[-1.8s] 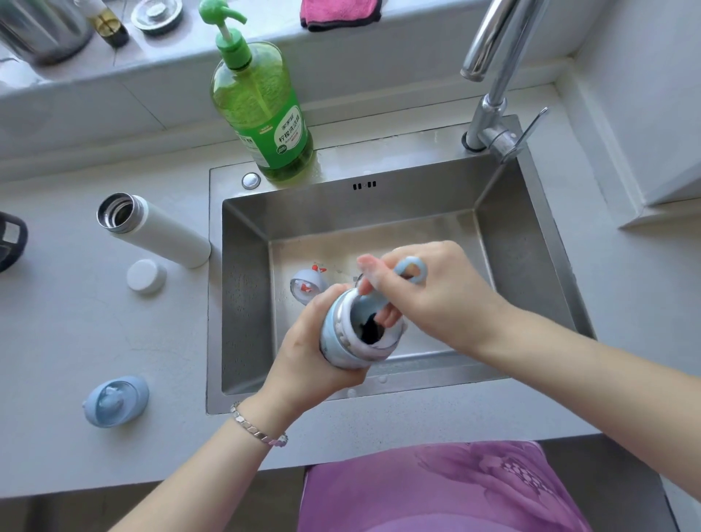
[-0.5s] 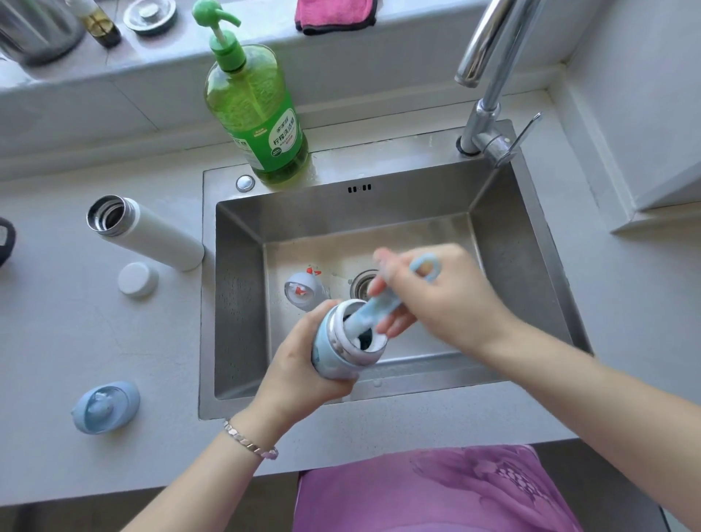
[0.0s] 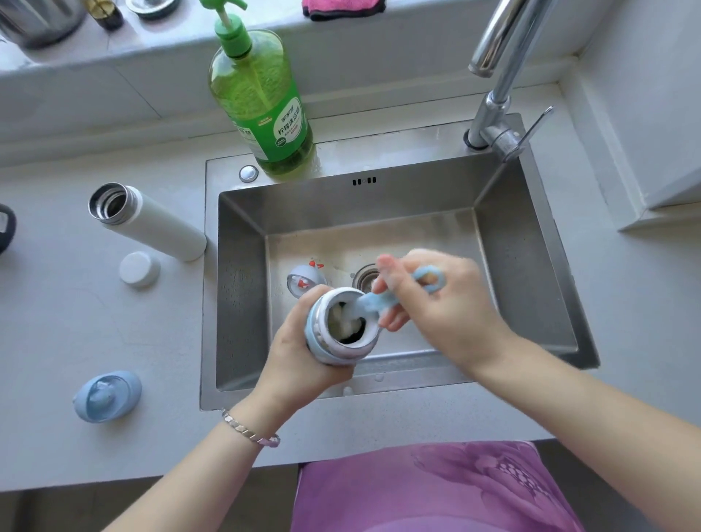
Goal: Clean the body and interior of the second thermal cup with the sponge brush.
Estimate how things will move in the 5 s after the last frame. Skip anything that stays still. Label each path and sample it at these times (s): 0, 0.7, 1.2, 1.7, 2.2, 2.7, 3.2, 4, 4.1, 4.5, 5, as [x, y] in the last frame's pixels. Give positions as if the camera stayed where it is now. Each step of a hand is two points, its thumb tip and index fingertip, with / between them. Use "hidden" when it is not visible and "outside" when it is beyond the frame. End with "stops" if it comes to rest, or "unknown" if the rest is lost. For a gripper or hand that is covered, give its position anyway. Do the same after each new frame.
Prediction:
light blue thermal cup body: [340, 327] [339, 329] [346, 330] [333, 334] [336, 336] [339, 335] [335, 337] [272, 322] [266, 316] [281, 313] [274, 325]
yellow sponge brush with blue handle: [370, 304] [365, 324] [367, 331] [371, 329] [376, 322] [358, 316] [367, 330] [407, 286] [400, 293] [374, 293] [345, 302]
left hand: [355, 365]/[347, 298] [354, 362]/[341, 300] [364, 355]/[343, 296] [343, 360]/[333, 297] [346, 369]/[341, 301] [353, 364]/[349, 309] [347, 368]/[337, 306] [290, 347]/[275, 305] [283, 338]/[270, 302] [296, 327]/[289, 307] [278, 339]/[273, 315]
right hand: [379, 253]/[376, 291] [387, 262]/[374, 309] [373, 269]/[364, 319] [370, 283]/[377, 324] [384, 282]/[386, 320] [375, 253]/[366, 304] [387, 271]/[379, 317] [451, 235]/[435, 270] [435, 249]/[422, 280] [403, 259]/[390, 282] [376, 266]/[361, 290]

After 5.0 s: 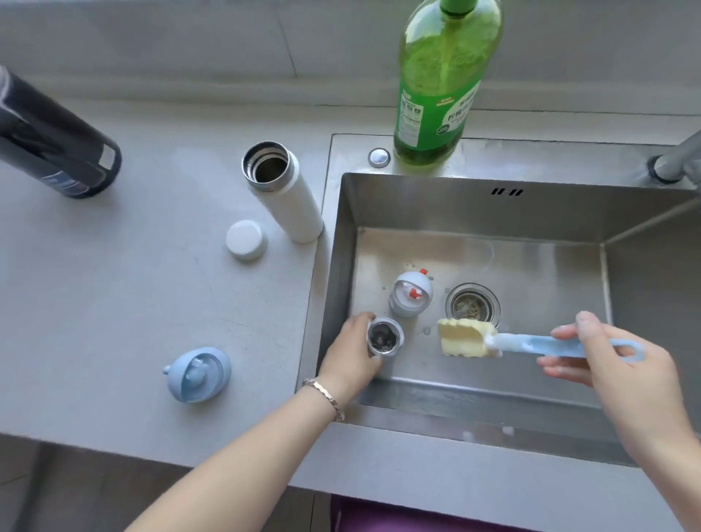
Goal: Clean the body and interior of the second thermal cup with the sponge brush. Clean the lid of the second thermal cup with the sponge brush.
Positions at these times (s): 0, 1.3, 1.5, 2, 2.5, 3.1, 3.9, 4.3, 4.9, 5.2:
light blue thermal cup body: [384, 337] hidden hidden [447, 358] stops
yellow sponge brush with blue handle: [524, 343] outside [685, 344] [671, 322] outside outside outside [684, 427] [695, 399] outside
light blue domed lid with strap: [198, 375] [518, 326] [578, 311] [608, 301] [606, 309] [615, 342] [686, 383] [690, 385] [665, 399] [659, 409]
left hand: [384, 353]/[380, 323] [504, 294]/[504, 289] [608, 288]/[557, 260] [629, 275]/[589, 242] [612, 271]/[567, 264] [641, 404]/[587, 292] [697, 451]/outside [700, 461]/[692, 334] [664, 456]/[697, 343] [664, 458]/outside
right hand: [585, 311]/[554, 335] outside/[671, 407] [698, 401]/[686, 350] [681, 353]/[693, 381] outside outside/[685, 329] outside outside/[638, 409] outside/[674, 401] outside

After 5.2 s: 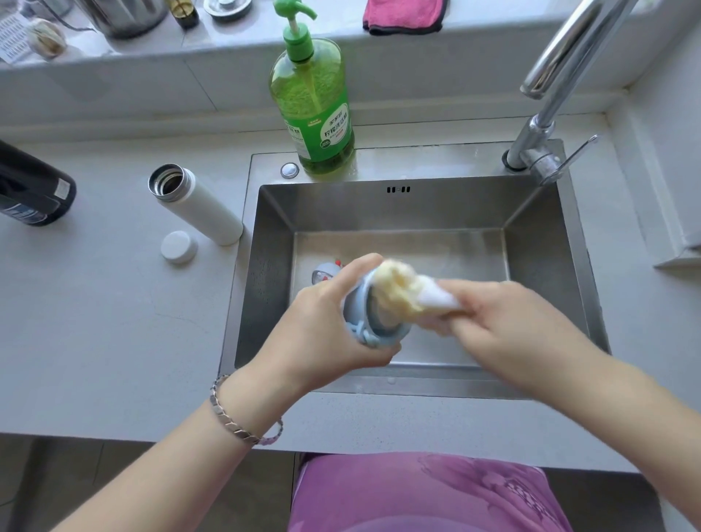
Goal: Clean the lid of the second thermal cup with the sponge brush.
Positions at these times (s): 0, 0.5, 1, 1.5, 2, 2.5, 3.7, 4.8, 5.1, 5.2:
yellow sponge brush with blue handle: [423, 296] [424, 289] [428, 316] [439, 300] [426, 323] [403, 311] [426, 295] [450, 301] [423, 305] [409, 301]
light blue domed lid with strap: [373, 309] [375, 310] [370, 285] [365, 281] [369, 287] [373, 290] [374, 312] [378, 315] [372, 297] [363, 288]
left hand: [400, 348]/[400, 263] [405, 351]/[399, 265] [396, 327]/[383, 256] [393, 319]/[374, 249] [390, 330]/[381, 261] [401, 332]/[393, 265] [385, 276]/[387, 266] [396, 292]/[388, 275] [380, 259]/[394, 268] [373, 251]/[391, 261]
right hand: [422, 313]/[397, 314] [416, 295]/[393, 292] [441, 312]/[417, 290] [438, 305]/[411, 284] [429, 335]/[417, 353] [405, 325]/[377, 292] [417, 313]/[399, 313] [446, 316]/[429, 318] [416, 321]/[392, 305] [407, 320]/[390, 292]

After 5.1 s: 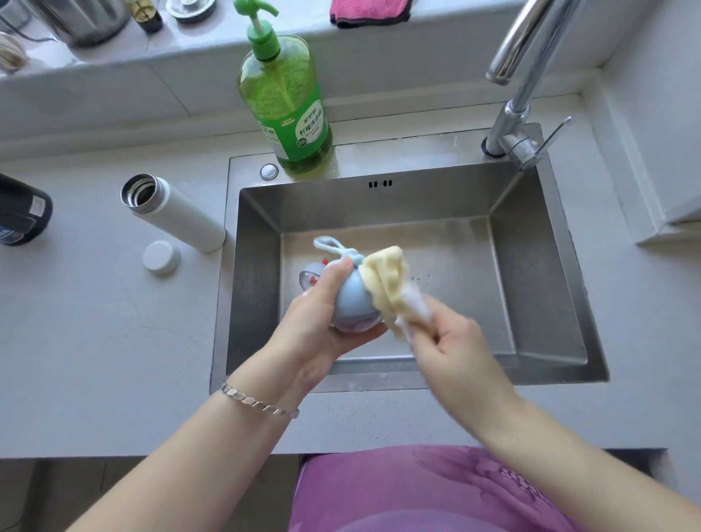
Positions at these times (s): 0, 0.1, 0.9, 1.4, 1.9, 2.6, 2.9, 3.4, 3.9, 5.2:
yellow sponge brush with blue handle: [402, 301] [388, 298] [373, 298] [393, 280] [426, 274] [407, 285] [410, 264] [413, 256] [401, 273] [386, 280]
light blue domed lid with strap: [353, 296] [343, 287] [342, 265] [347, 277] [360, 281] [347, 253] [340, 234] [361, 268] [351, 257] [327, 272]
left hand: [358, 257]/[373, 265] [351, 249]/[370, 258] [327, 236]/[346, 234] [330, 245]/[365, 242] [382, 296]/[371, 252] [385, 280]/[353, 234] [369, 227]/[334, 207] [366, 256]/[360, 235] [356, 238]/[365, 240] [334, 256]/[320, 254]
right hand: [396, 317]/[372, 303] [387, 317]/[368, 290] [376, 319]/[354, 286] [386, 292]/[366, 273] [414, 283]/[411, 307] [401, 300]/[383, 310] [399, 271]/[381, 273] [401, 262]/[387, 266] [401, 287]/[377, 259] [388, 306]/[369, 299]

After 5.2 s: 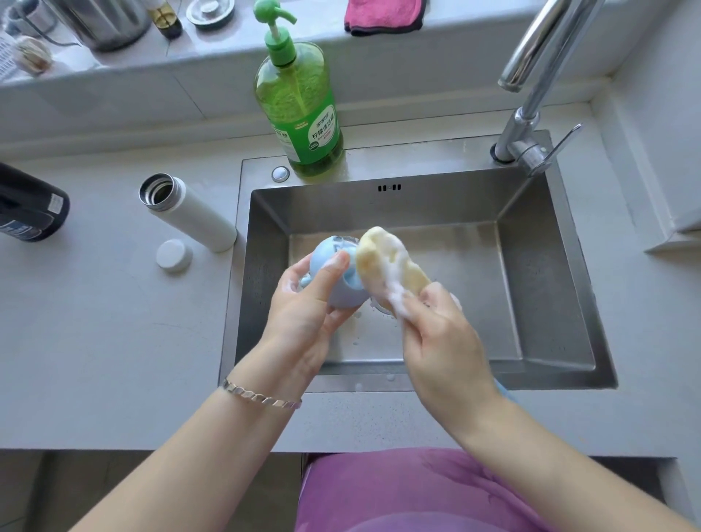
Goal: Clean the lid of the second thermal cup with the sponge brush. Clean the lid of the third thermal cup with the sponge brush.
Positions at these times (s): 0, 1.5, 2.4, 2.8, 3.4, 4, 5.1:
yellow sponge brush with blue handle: [396, 280] [373, 305] [351, 304] [337, 300] [364, 307] [449, 264] [392, 293]
light blue domed lid with strap: [338, 271] [297, 313] [289, 316] stops
round white thermal cup lid: [173, 256] [173, 256] [177, 254] [218, 297] [348, 269] [364, 282] [355, 292]
left hand: [347, 255]/[331, 254] [311, 325]/[295, 296] [187, 264]/[170, 240] [217, 283]/[228, 271] [325, 266]/[359, 258] [340, 261]/[371, 249] [352, 259]/[373, 251]
right hand: [399, 305]/[379, 299] [377, 326]/[359, 298] [354, 326]/[339, 299] [344, 320]/[323, 292] [377, 336]/[360, 321] [465, 267]/[463, 229] [409, 305]/[384, 292]

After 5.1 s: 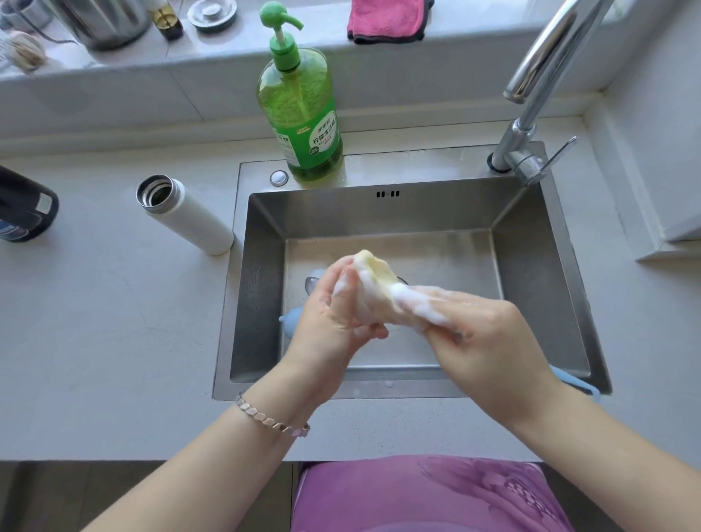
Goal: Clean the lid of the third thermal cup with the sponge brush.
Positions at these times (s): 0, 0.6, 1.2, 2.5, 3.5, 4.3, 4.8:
yellow sponge brush with blue handle: [400, 299] [396, 306] [394, 292] [398, 291] [407, 288] [419, 284] [416, 289]
round white thermal cup lid: [361, 298] [369, 281] [360, 294] [354, 275] [367, 298] [377, 287] [373, 296]
left hand: [361, 264]/[378, 257] [355, 261]/[379, 251] [360, 262]/[387, 258] [364, 255]/[366, 245] [339, 263]/[383, 266] [380, 282]/[400, 249] [363, 274]/[395, 274]
right hand: [417, 312]/[391, 298] [421, 319]/[393, 318] [422, 303]/[392, 295] [415, 307]/[397, 283] [423, 304]/[396, 287] [430, 308]/[408, 287] [423, 308]/[403, 289]

